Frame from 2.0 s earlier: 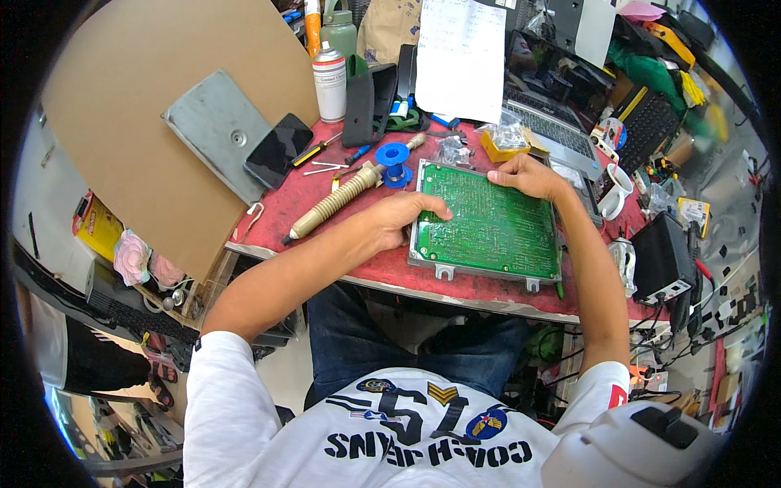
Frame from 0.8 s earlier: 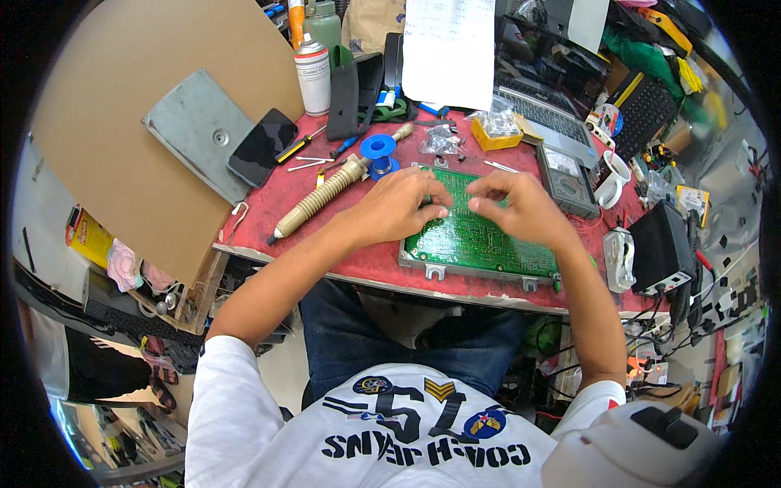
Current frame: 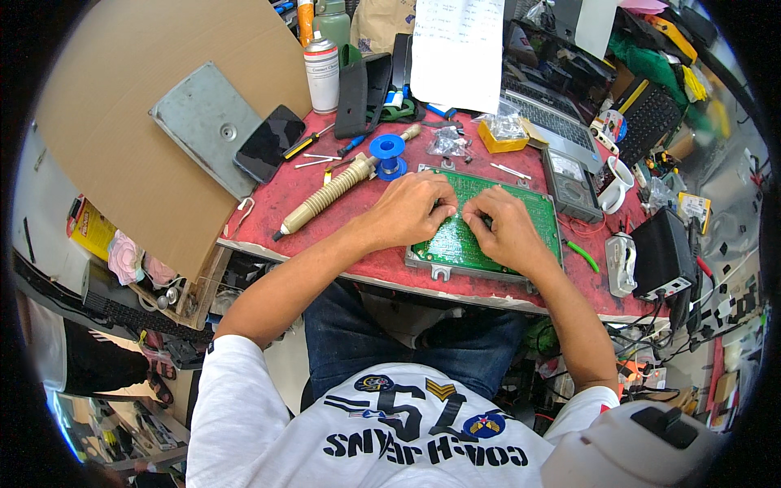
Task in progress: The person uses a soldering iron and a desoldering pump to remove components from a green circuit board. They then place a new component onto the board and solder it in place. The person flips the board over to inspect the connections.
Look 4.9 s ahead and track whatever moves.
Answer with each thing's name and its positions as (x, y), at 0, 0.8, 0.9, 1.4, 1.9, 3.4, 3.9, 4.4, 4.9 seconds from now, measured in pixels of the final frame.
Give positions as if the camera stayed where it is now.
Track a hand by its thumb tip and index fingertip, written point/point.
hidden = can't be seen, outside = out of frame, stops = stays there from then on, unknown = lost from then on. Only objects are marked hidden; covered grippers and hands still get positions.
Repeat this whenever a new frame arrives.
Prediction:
red-handled soldering iron: (702, 265) (702, 265) (702, 265) (734, 283) (699, 265) (508, 279) stops
left hand: (451, 211)/(447, 206) (363, 214)/(380, 202) (357, 198)/(369, 192) (354, 171)/(354, 175) (366, 175)/(361, 181) (439, 229)/(436, 224) stops
right hand: (470, 217)/(473, 216) (693, 269)/(691, 269) (696, 258)/(691, 261) (723, 259)/(713, 264) (687, 256)/(682, 258) (502, 280)/(507, 264) stops

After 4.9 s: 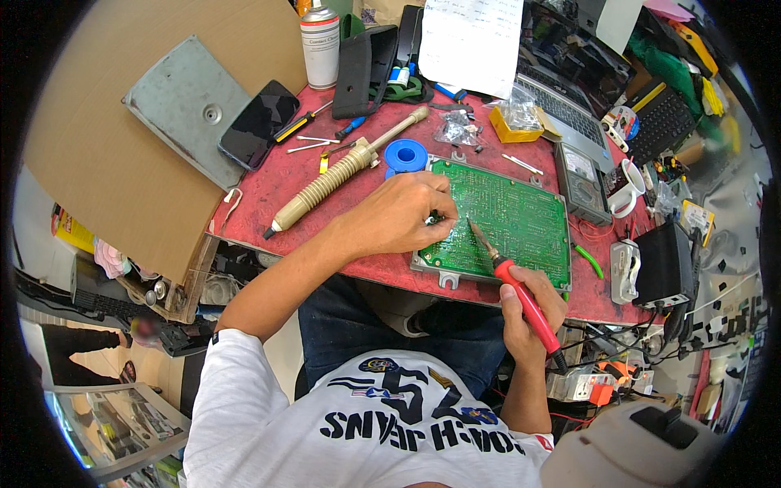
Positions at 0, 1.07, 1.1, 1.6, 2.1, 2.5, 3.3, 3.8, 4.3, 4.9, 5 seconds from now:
green circuit board in metal frame: (495, 223) (493, 226) (494, 226) (485, 240) (490, 210) (498, 209) (503, 208) (518, 213) stops
red-handled soldering iron: (517, 290) (526, 297) (525, 295) (542, 309) (566, 225) (574, 224) (553, 285) (594, 307) (570, 306) stops
blue spool of solder wire: (405, 159) (389, 141) (390, 141) (372, 150) (366, 175) (396, 174) (389, 173) (424, 183) stops
left hand: (449, 226)/(446, 219) (461, 161)/(456, 156) (461, 162)/(456, 157) (430, 184)/(423, 179) (433, 206)/(428, 203) (496, 196)/(494, 191) (479, 182)/(470, 180) (510, 215)/(502, 209) (502, 225)/(497, 218) stops
right hand: (510, 287)/(514, 270) (488, 297)/(511, 289) (485, 295)/(508, 288) (508, 293)/(538, 288) (543, 229)/(557, 208) (540, 231)/(562, 206) (507, 290)/(543, 272) (572, 304)/(600, 285) (559, 297)/(567, 287) stops

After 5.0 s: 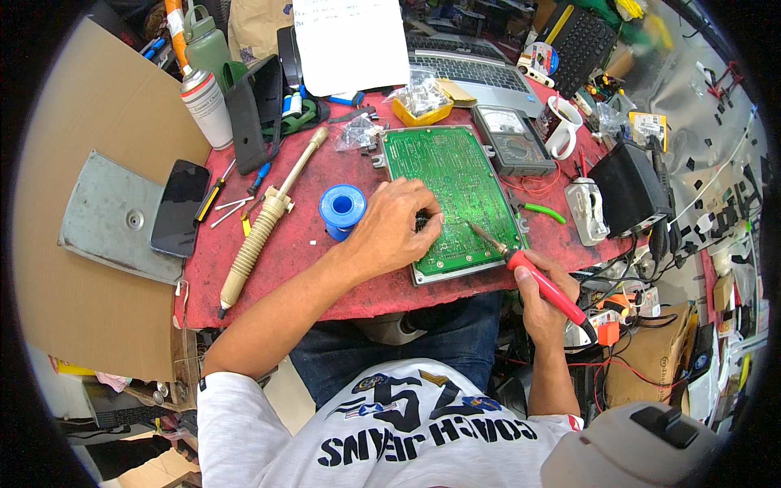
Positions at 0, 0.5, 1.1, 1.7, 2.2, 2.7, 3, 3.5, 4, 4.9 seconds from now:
red-handled soldering iron: (533, 273) (533, 274) (532, 275) (537, 273) (549, 259) (552, 258) (554, 242) (553, 235) (557, 245) (528, 299)
right hand: (519, 269)/(525, 255) (519, 271)/(526, 257) (518, 273)/(526, 257) (524, 268)/(530, 254) (536, 256)/(533, 242) (538, 254)/(535, 241) (543, 235)/(533, 228) (544, 228)/(532, 222) (548, 238)/(538, 230) (513, 289)/(522, 271)

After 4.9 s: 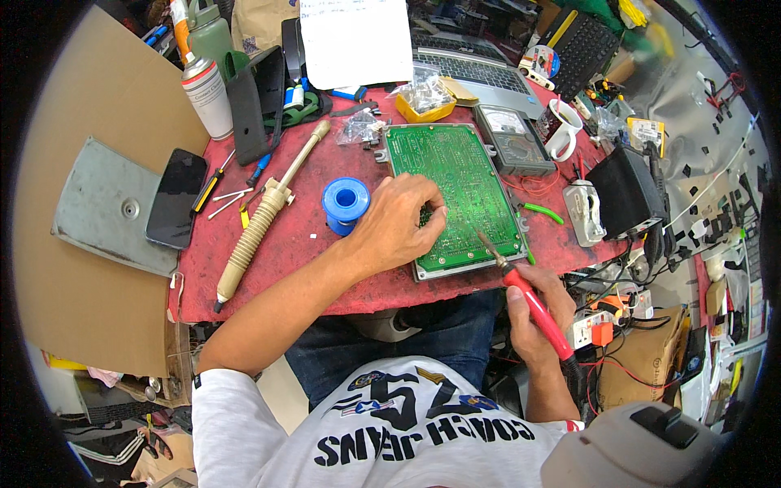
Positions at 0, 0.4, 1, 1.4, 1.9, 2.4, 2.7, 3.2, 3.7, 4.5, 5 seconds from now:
red-handled soldering iron: (527, 296) (512, 292) (508, 292) (494, 291) (528, 282) (525, 278) (531, 279) (522, 272) (524, 271) (541, 240) (542, 249)
blue spool of solder wire: (347, 204) (347, 205) (346, 205) (346, 205) (337, 202) (329, 203) stops
left hand: (439, 211)/(432, 208) (442, 209)/(434, 207) (441, 210)/(434, 208) (440, 210)/(433, 208) (431, 207)/(422, 203) (424, 216)/(417, 213) (423, 209)/(416, 206) (424, 213)/(416, 207) stops
right hand: (513, 287)/(522, 269) (499, 283)/(509, 264) (496, 284)/(505, 263) (485, 283)/(492, 263) (516, 277)/(521, 258) (511, 276)/(516, 258) (515, 275)/(517, 259) (510, 268)/(513, 251) (510, 268)/(513, 251) (526, 234)/(517, 223) (527, 242)/(521, 229)

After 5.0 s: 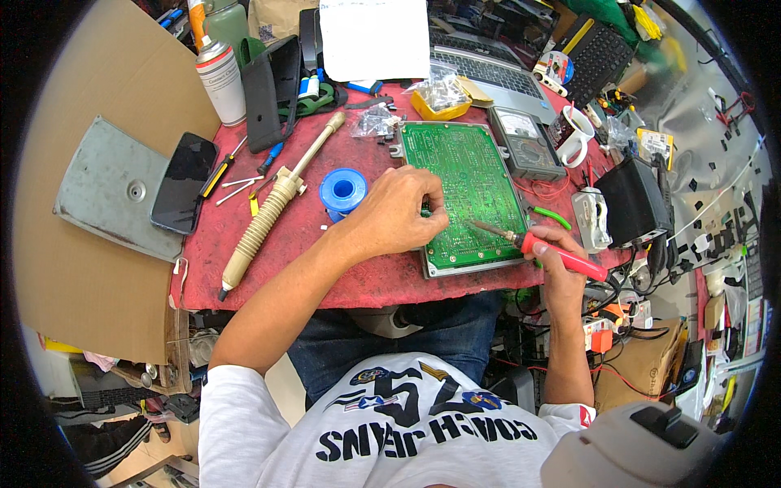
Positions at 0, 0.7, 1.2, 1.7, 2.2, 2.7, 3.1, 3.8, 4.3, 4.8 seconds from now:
red-handled soldering iron: (550, 253) (543, 260) (546, 260) (547, 273) (536, 278) (534, 271) (536, 265) (541, 268) (573, 270) (651, 294)
blue spool of solder wire: (343, 194) (343, 194) (342, 193) (343, 192) (335, 190) (339, 193) (339, 193) (339, 194) (327, 193) (327, 196)
left hand: (437, 212)/(430, 206) (435, 212)/(429, 207) (435, 209)/(429, 203) (432, 213)/(428, 209) (424, 215)/(418, 214) (416, 229)/(411, 224) (419, 227)/(415, 222) (424, 224)/(416, 220) (401, 172)/(401, 170) (397, 176)/(405, 159)
right hand: (536, 245)/(531, 231) (529, 253)/(526, 239) (532, 254)/(530, 239) (533, 266)/(532, 250) (521, 272)/(521, 255) (518, 265)/(513, 250) (522, 260)/(516, 246) (525, 262)/(518, 248) (567, 266)/(558, 244) (661, 297)/(655, 274)

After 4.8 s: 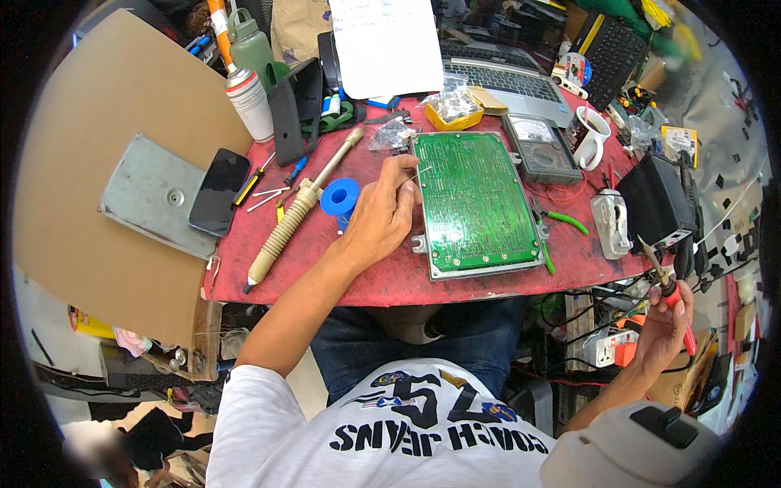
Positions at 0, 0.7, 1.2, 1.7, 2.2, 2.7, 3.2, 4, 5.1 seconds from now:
green circuit board in metal frame: (476, 201) (476, 201) (476, 201) (476, 201) (476, 201) (457, 214) (462, 205) stops
red-handled soldering iron: (674, 303) (734, 252) (706, 204) (696, 201) (702, 206) stops
green-handled cutting pliers: (554, 229) (554, 229) (554, 229) (554, 229) (554, 229) (554, 229) (552, 228) (570, 236) (504, 237)
left hand: (409, 184)/(417, 168) (397, 177)/(407, 165) (366, 225)/(371, 217) (429, 283)/(401, 232) (445, 291)/(416, 239) (425, 305)/(400, 247) (425, 271)/(404, 222) (465, 234)/(469, 230) (469, 221)/(470, 216)
right hand: (683, 306)/(678, 280) (729, 234)/(719, 241) (703, 196)/(696, 203) (689, 191)/(675, 191) (589, 221)/(586, 204) (505, 215)/(515, 214) (555, 220)/(569, 205) (558, 234)/(564, 206) (514, 253)/(503, 221)

